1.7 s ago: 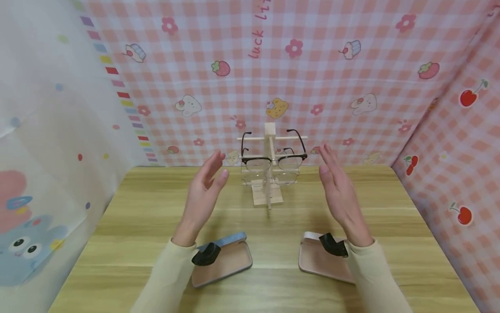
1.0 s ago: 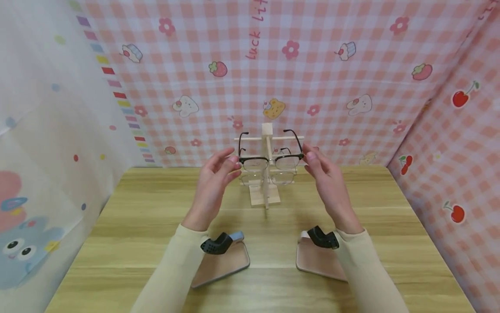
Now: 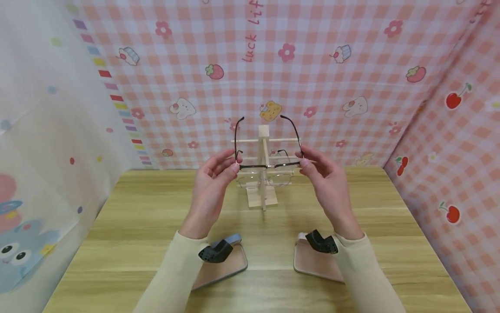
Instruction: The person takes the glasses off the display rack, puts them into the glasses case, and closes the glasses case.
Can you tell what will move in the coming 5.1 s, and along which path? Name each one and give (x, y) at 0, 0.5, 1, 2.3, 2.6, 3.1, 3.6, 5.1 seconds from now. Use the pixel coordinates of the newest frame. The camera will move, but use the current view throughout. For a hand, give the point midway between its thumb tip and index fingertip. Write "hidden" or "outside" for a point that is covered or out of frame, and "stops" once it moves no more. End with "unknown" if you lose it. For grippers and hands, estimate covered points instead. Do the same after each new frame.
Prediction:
black-framed glasses: (269, 166) (271, 177) (272, 185) (266, 194) (265, 195) (264, 196) (263, 197) (245, 214)
left hand: (236, 158) (236, 170) (239, 183) (233, 185) (232, 185) (234, 189) (234, 194) (217, 217)
right hand: (297, 154) (299, 169) (305, 179) (292, 194) (291, 196) (289, 194) (290, 195) (271, 211)

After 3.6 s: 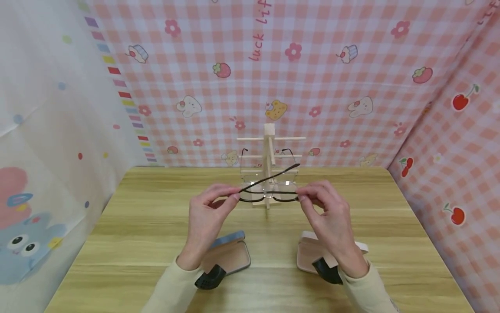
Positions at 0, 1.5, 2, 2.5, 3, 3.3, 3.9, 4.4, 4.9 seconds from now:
black-framed glasses: (269, 195) (250, 212) (237, 226) (224, 241) (220, 256) (220, 259) stops
left hand: (239, 192) (222, 213) (209, 226) (197, 241) (195, 254) (194, 260) (196, 260) (196, 260) (176, 246)
right hand: (295, 193) (275, 209) (262, 220) (250, 231) (244, 241) (242, 244) (240, 244) (239, 245) (250, 228)

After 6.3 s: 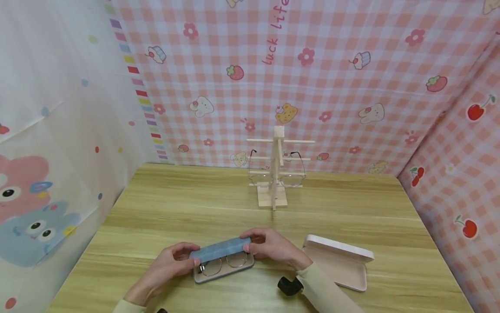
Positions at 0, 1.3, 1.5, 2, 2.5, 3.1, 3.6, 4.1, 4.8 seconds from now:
thin metal-framed glasses: (277, 177) (277, 177) (277, 177) (277, 177) (277, 177) (277, 177) (278, 179) (280, 189) (280, 199)
left hand: (202, 250) (222, 205) (226, 192) (235, 173) (244, 170) (249, 171) (248, 171) (249, 178) (249, 184)
right hand: (241, 238) (286, 205) (300, 193) (312, 173) (307, 169) (302, 168) (304, 169) (307, 177) (306, 186)

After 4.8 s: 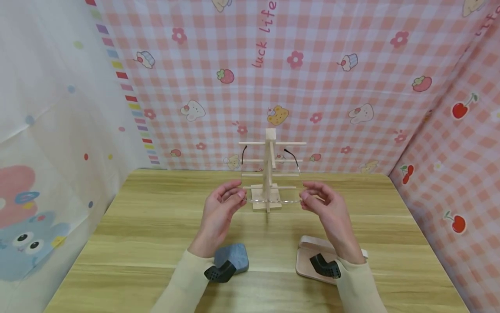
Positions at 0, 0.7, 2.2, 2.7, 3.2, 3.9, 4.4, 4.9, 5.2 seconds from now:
thin metal-framed glasses: (273, 201) (273, 207) (268, 205) (265, 204) (262, 204) (264, 206) (265, 206) stops
left hand: (242, 186) (241, 191) (236, 194) (234, 193) (232, 193) (237, 197) (238, 200) (240, 202) (240, 204)
right hand: (298, 188) (299, 193) (294, 201) (291, 202) stops

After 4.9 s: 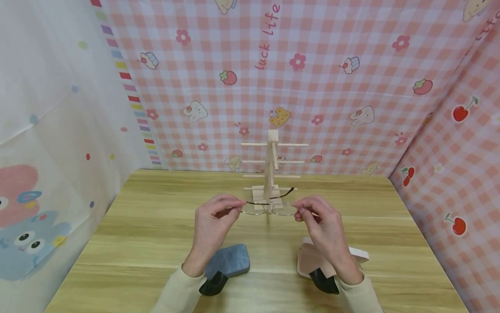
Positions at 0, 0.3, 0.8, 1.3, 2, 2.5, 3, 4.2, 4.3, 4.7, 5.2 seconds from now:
thin metal-framed glasses: (269, 209) (269, 210) (270, 212) (281, 214) (296, 224) (308, 235) (322, 246) (334, 266) stops
left hand: (242, 203) (242, 205) (247, 210) (253, 211) (267, 215) (278, 223) (290, 232) (305, 252) stops
right hand: (293, 206) (293, 207) (294, 208) (303, 210) (319, 222) (331, 232) (342, 244) (352, 262) (351, 262) stops

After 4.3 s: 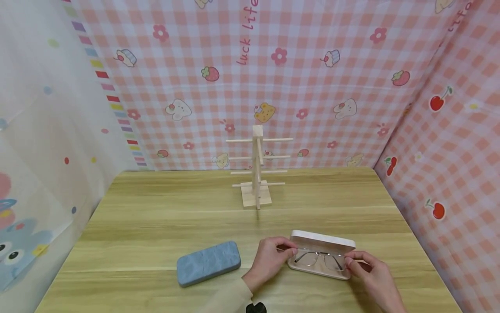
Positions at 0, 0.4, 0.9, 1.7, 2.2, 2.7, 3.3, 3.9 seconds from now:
left hand: (294, 246) (293, 247) (292, 246) (289, 228) (294, 229) (295, 231) (293, 237) (293, 248)
right hand: (339, 252) (337, 253) (336, 254) (350, 236) (342, 236) (336, 237) (333, 242) (334, 251)

